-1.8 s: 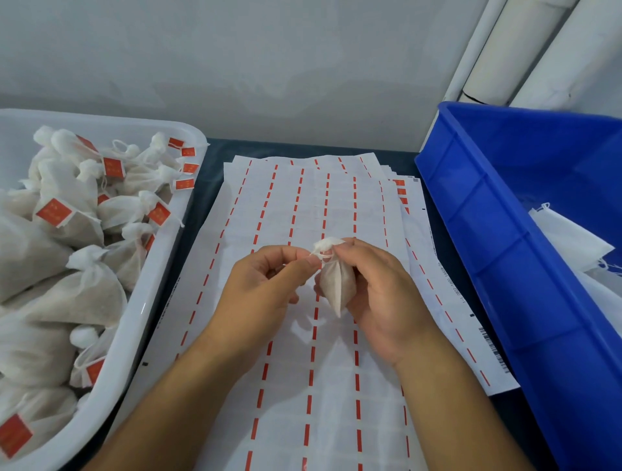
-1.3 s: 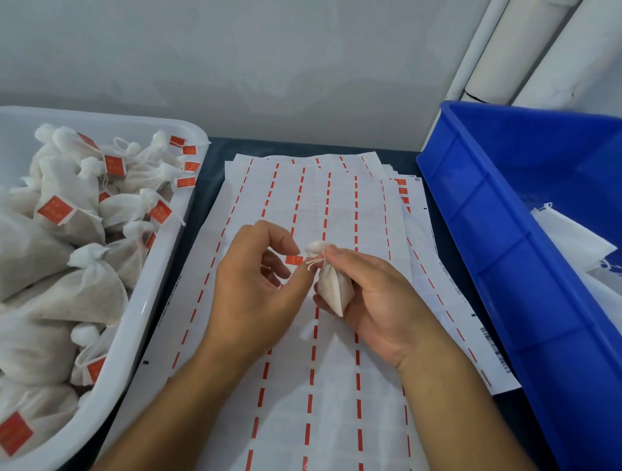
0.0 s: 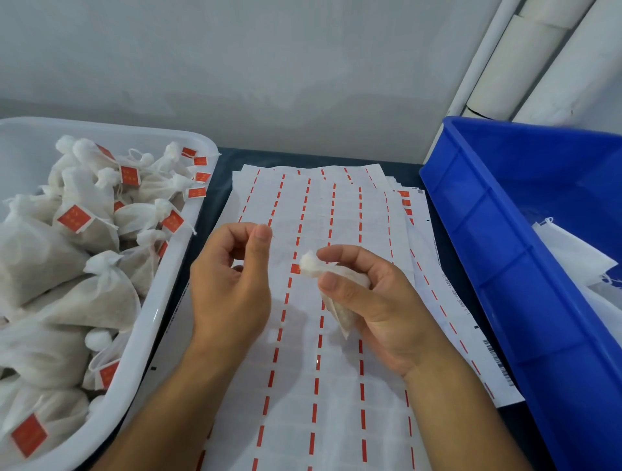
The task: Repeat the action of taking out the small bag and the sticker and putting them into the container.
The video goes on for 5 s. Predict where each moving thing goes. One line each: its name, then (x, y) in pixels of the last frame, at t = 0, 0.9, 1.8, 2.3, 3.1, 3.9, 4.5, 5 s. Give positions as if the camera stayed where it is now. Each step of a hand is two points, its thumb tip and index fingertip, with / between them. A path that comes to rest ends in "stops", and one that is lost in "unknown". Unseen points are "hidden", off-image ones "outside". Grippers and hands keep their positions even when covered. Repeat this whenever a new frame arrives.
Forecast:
small tied white cloth bag: (338, 291) (364, 264) (379, 241) (363, 250) stops
red sticker label: (296, 269) (296, 269) (296, 269) (296, 269) (296, 269) (344, 276) (346, 283) hidden
used white sticker backing sheet: (316, 319) (316, 319) (334, 321) (334, 315) (344, 307) (337, 299) (332, 305) (333, 307)
left hand: (259, 222)/(267, 235) (273, 248)/(252, 220) (292, 267)/(266, 249) (308, 268)/(299, 267) (331, 280)/(317, 267) (318, 286)/(313, 277) (323, 282)/(316, 265) (323, 286)/(325, 278)
right hand: (318, 280)/(314, 255) (373, 244)/(376, 234) (385, 228)/(387, 215) (372, 237)/(380, 234) (385, 243)/(406, 245) (333, 283)/(334, 265) (321, 286)/(321, 250) (333, 288)/(328, 289)

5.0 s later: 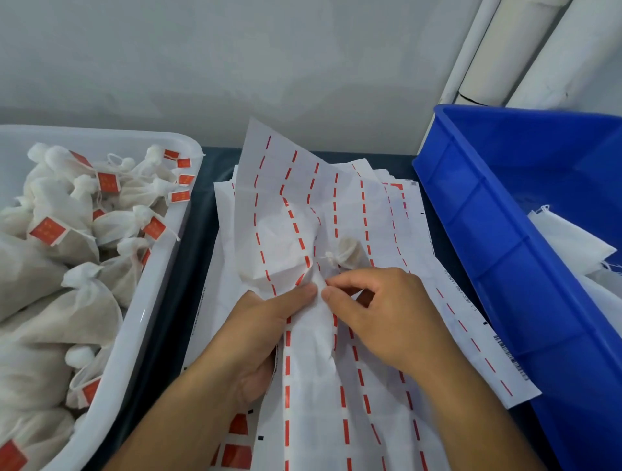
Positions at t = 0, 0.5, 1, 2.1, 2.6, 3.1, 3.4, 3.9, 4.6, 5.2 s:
small tied white cloth bag: (348, 254) (348, 254) (348, 254) (348, 254) (348, 254) (348, 254) (348, 254) (364, 256) (311, 316) (322, 338)
red sticker label: hidden hidden hidden hidden hidden hidden (383, 233) (390, 231) (361, 238) (325, 274)
left hand: (315, 286)/(317, 278) (315, 289)/(311, 278) (312, 284)/(305, 274) (314, 285)/(302, 270) (310, 279)/(285, 260) (308, 288)/(232, 214) (324, 291)/(308, 241) (339, 256)/(330, 229) (299, 274)/(323, 240) (319, 298)/(348, 254)
right hand: (325, 288)/(321, 289) (333, 284)/(330, 299) (324, 284)/(323, 293) (329, 287)/(327, 296) (338, 274)/(338, 288) (371, 243)/(362, 255) (396, 229)/(386, 228) (401, 225)/(390, 223) (363, 245)/(360, 235) (330, 278)/(362, 273)

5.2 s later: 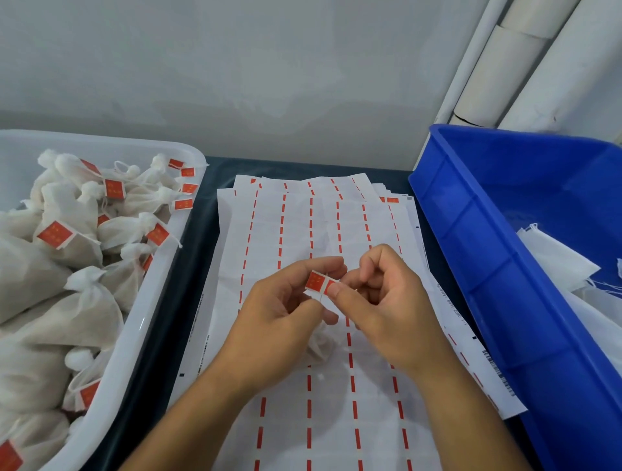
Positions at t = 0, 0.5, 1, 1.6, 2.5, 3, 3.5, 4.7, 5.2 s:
small tied white cloth bag: (320, 343) (321, 341) (320, 342) (319, 345) (295, 304) (291, 304) (300, 318) (16, 166) outside
red sticker label: (322, 284) (317, 282) (316, 283) (331, 276) (331, 265) (331, 263) (329, 268) (88, 73) hidden
left hand: (316, 307)/(345, 265) (323, 282)/(336, 249) (325, 282)/(322, 235) (337, 290)/(321, 237) (331, 278)/(320, 270) (333, 277)/(328, 260) (322, 270)/(323, 263) (303, 263)/(281, 238) unknown
right hand: (327, 287)/(358, 284) (328, 285)/(354, 282) (328, 280)/(323, 270) (343, 267)/(340, 263) (345, 263)/(354, 261) (345, 263)/(355, 262) (336, 269)/(338, 241) (91, 44)/(93, 59) outside

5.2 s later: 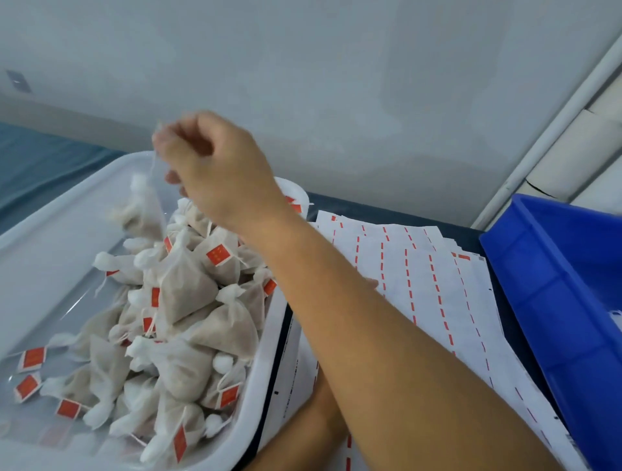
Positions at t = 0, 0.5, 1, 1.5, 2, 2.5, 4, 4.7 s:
used white sticker backing sheet: (394, 311) (394, 311) (430, 366) (420, 372) (433, 356) (435, 311) (372, 270) (358, 301)
used white sticker backing sheet: hidden hidden hidden hidden hidden (414, 368) (414, 299) (404, 327)
full sheet of red stickers: hidden hidden hidden hidden hidden outside outside (481, 388)
right hand: (166, 145)/(168, 160) (370, 234)/(363, 221) (502, 336)/(498, 327) (494, 336)/(500, 315) (516, 302)/(504, 297) (491, 341)/(501, 327) (498, 338)/(508, 322) (517, 314)/(523, 314)

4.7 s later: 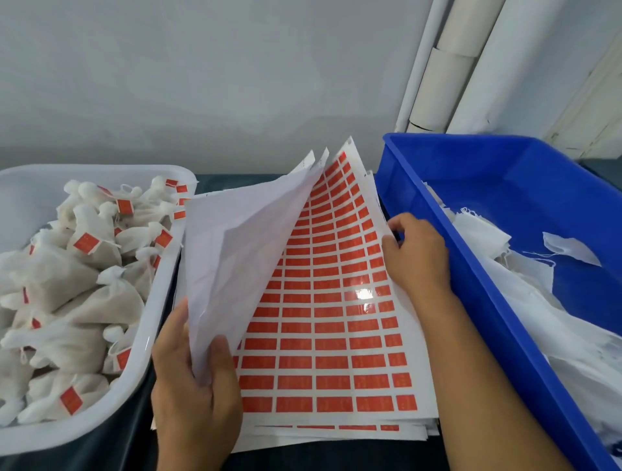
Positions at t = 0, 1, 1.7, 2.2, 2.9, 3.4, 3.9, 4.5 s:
used white sticker backing sheet: (214, 248) (294, 323) hidden hidden hidden hidden hidden hidden
full sheet of red stickers: (321, 286) (302, 139) (293, 287) (293, 292) stops
small white drawstring pouch: hidden hidden hidden hidden (480, 237) (480, 231) (413, 147) (284, 267)
left hand: (230, 336)/(192, 298) outside/(352, 440) outside/(335, 429) (335, 449)/(327, 391) (341, 346)/(331, 295) (340, 346)/(329, 297) (326, 296)/(313, 264) (281, 265)/(266, 237)
right hand: (382, 231)/(386, 229) (432, 96)/(431, 88) (360, 239)/(361, 236) (453, 143)/(439, 122) (474, 217)/(483, 226) (495, 229)/(497, 226) (431, 125)/(416, 132) (286, 238)/(276, 236)

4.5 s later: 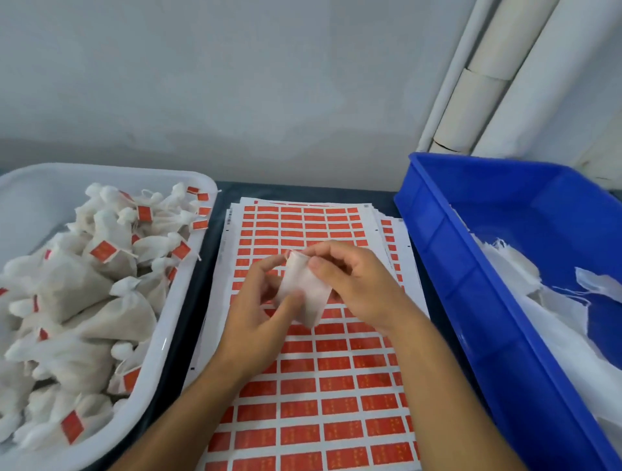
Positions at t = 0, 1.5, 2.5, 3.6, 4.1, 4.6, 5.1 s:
small white drawstring pouch: (304, 288) (307, 309) (305, 314) (323, 286) (321, 293) (318, 293) (317, 280)
left hand: (302, 286)/(288, 256) (320, 306)/(325, 314) (327, 326)/(312, 314) (339, 289)/(327, 284) (328, 297)/(329, 290) (328, 293)/(322, 301) (308, 268)/(339, 292)
right hand: (309, 259)/(300, 255) (331, 257)/(318, 264) (313, 275)/(308, 286) (353, 230)/(341, 240) (350, 242)/(340, 252) (350, 243)/(340, 253) (342, 253)/(331, 260)

